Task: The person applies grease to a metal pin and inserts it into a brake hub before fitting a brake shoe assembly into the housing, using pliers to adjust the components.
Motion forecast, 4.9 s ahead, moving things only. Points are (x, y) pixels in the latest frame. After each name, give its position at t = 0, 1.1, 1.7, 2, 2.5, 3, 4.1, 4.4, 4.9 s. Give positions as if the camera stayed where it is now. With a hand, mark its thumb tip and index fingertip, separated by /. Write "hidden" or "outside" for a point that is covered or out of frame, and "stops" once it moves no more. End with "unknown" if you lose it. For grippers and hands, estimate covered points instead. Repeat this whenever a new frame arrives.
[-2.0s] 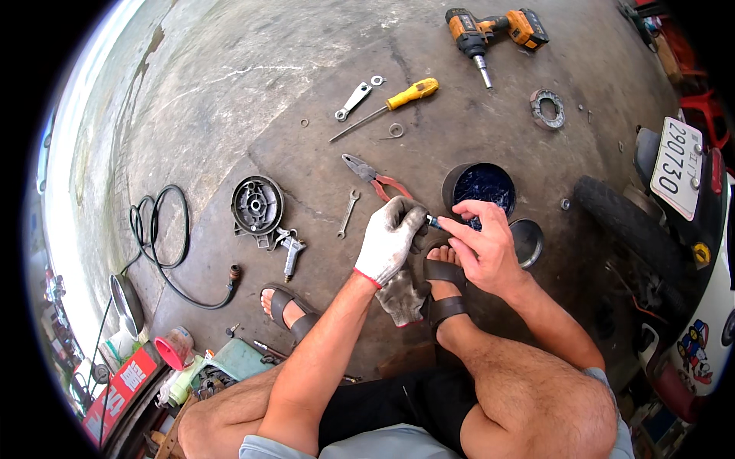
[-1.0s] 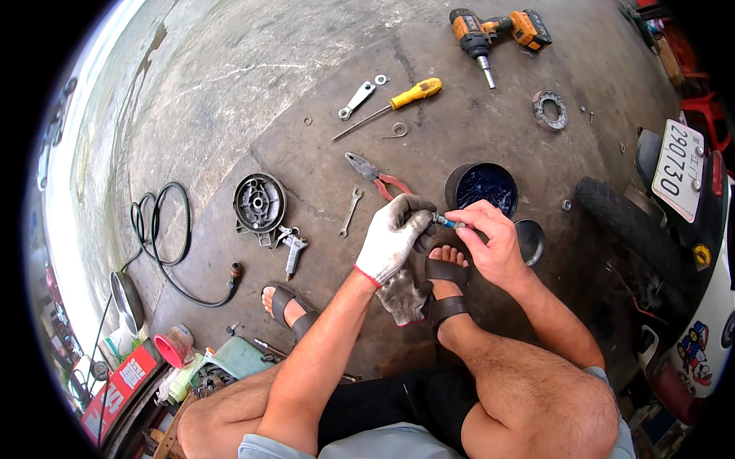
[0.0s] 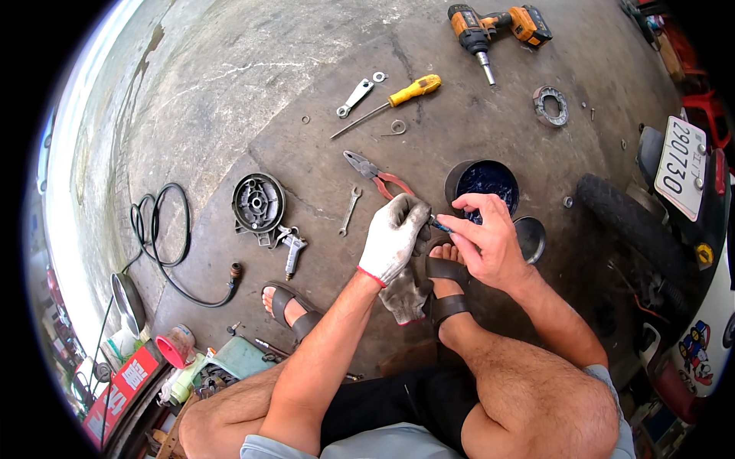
metal brake cam pin: (438, 224) (436, 227) (441, 223) (440, 223) (432, 225) (428, 224) (422, 216) (424, 217) (430, 218)
left hand: (424, 209)/(425, 217) (421, 206)/(416, 228) (423, 204)/(424, 214) (423, 207)/(423, 216) (423, 208)/(412, 227) (410, 205)/(410, 220) (404, 199)/(402, 216) (407, 200)/(405, 218) (411, 201)/(408, 219)
right hand: (460, 238)/(449, 220) (460, 243)/(450, 227) (461, 230)/(453, 219) (462, 231)/(452, 218) (456, 242)/(445, 223) (505, 231)/(502, 209) (529, 224)/(523, 207) (511, 213)/(508, 188) (504, 211)/(499, 193)

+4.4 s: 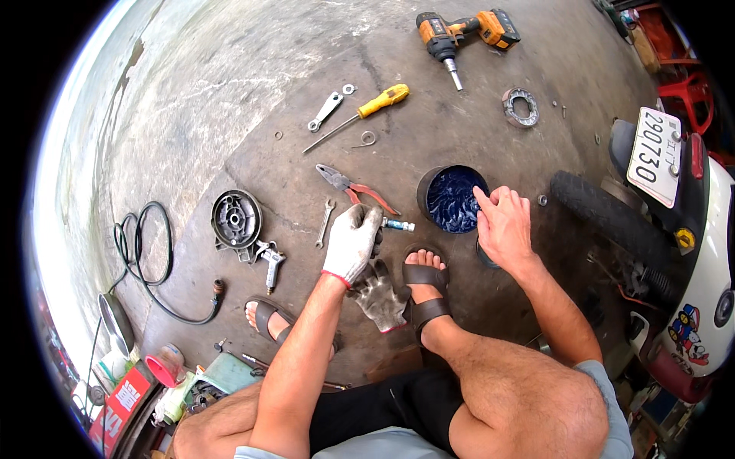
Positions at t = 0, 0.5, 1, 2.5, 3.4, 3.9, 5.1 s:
metal brake cam pin: (396, 225) (402, 225) (404, 228) (415, 232) (410, 231) (396, 220) (357, 190)
round grease can lid: (485, 256) (485, 256) (485, 256) (485, 256) (485, 256) (500, 242) (462, 193)
left hand: (378, 209)/(378, 227) (383, 210)/(381, 228) (391, 212)/(383, 233) (401, 224)/(401, 223) (395, 228)/(396, 224) (376, 218)/(377, 212) (335, 192)/(337, 188)
right hand: (484, 215)/(479, 191) (476, 214)/(469, 196) (431, 247)/(417, 229) (432, 234)/(420, 224) (443, 249)/(431, 231) (521, 246)/(535, 228) (433, 208)/(419, 184)

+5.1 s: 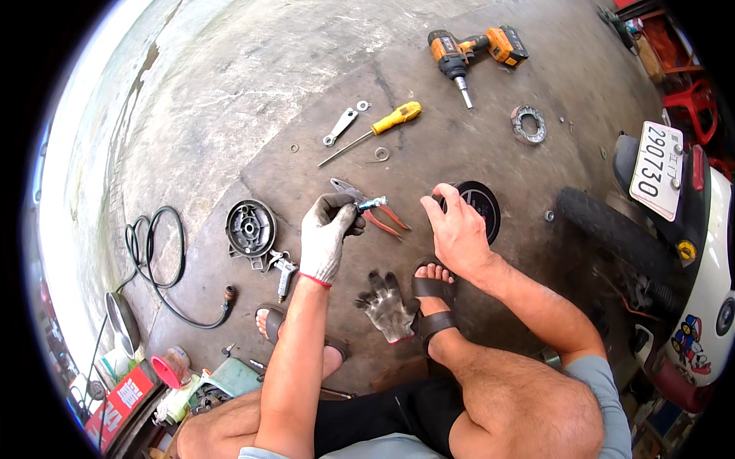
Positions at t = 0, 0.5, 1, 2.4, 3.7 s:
metal brake cam pin: (371, 204) (369, 198) (351, 189) (206, 330) (207, 318)
left hand: (349, 206)/(351, 202) (343, 205)/(345, 198) (335, 202)/(341, 192) (219, 341)/(214, 332) (214, 338)/(212, 328)
right hand: (443, 223)/(430, 199) (443, 215)/(442, 181) (446, 216)/(446, 185) (241, 267)/(214, 252) (235, 311)/(210, 294)

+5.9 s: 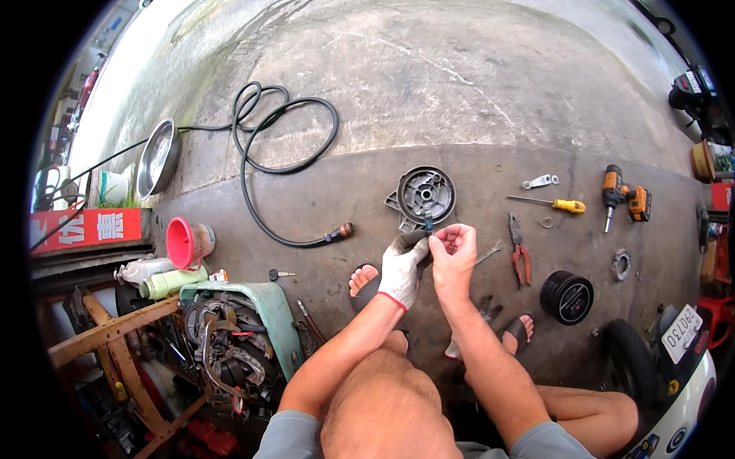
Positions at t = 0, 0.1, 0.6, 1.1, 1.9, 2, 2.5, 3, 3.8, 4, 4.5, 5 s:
metal brake cam pin: (430, 226) (432, 221) (433, 222) (476, 210) (457, 210) (457, 208) (454, 207) (454, 208) (459, 208) (455, 211) (486, 205) (435, 212)
round metal brake hub plate: (425, 195) (425, 195) (425, 195) (429, 197) (432, 207) (433, 206) (433, 207) (433, 208) (438, 209) (431, 207) (423, 216) (390, 234)
left hand: (424, 239)/(424, 233) (427, 234)/(429, 229) (428, 235)/(427, 231) (416, 188)/(402, 177) (421, 213)/(414, 206) (422, 214)/(416, 207) (423, 216)/(418, 210) (421, 215)/(417, 208) (424, 216)/(420, 208) (420, 215)/(414, 208) (404, 214)/(399, 210) (393, 227)/(423, 232)
right hand: (433, 237)/(447, 230) (439, 233)/(452, 228) (437, 234)/(450, 229) (486, 220)/(497, 212) (467, 214)/(477, 205) (466, 212)/(475, 205) (461, 210)/(472, 203) (460, 207)/(469, 202) (464, 210)/(475, 203) (467, 216)/(474, 210) (500, 215)/(512, 209) (453, 217)/(465, 201)

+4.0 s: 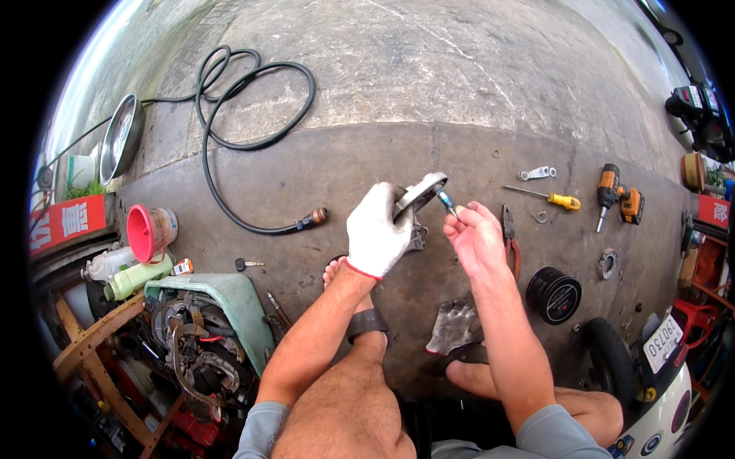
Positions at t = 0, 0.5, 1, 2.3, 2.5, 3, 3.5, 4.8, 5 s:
metal brake cam pin: (446, 201) (482, 198) (426, 206) (428, 209) (426, 214) (432, 215) (430, 214) (417, 216) (422, 216)
round metal brake hub plate: (419, 196) (408, 205) (370, 226) (400, 233) (398, 238) (408, 239) (405, 239) (379, 235) (388, 236)
left hand: (406, 205)/(400, 197) (386, 202)/(380, 196) (374, 218)/(409, 227) (401, 214)/(420, 225) (399, 228)/(415, 234) (411, 211)/(427, 228) (405, 225)/(417, 228) (391, 219)/(413, 238) (400, 218)/(422, 235)
right hand: (459, 208)/(466, 201) (498, 212)/(510, 205) (447, 214)/(462, 196) (436, 209)/(450, 197) (434, 210)/(446, 197) (441, 210)/(453, 200) (440, 211)/(455, 200) (434, 223)/(447, 211) (432, 221)/(445, 209)

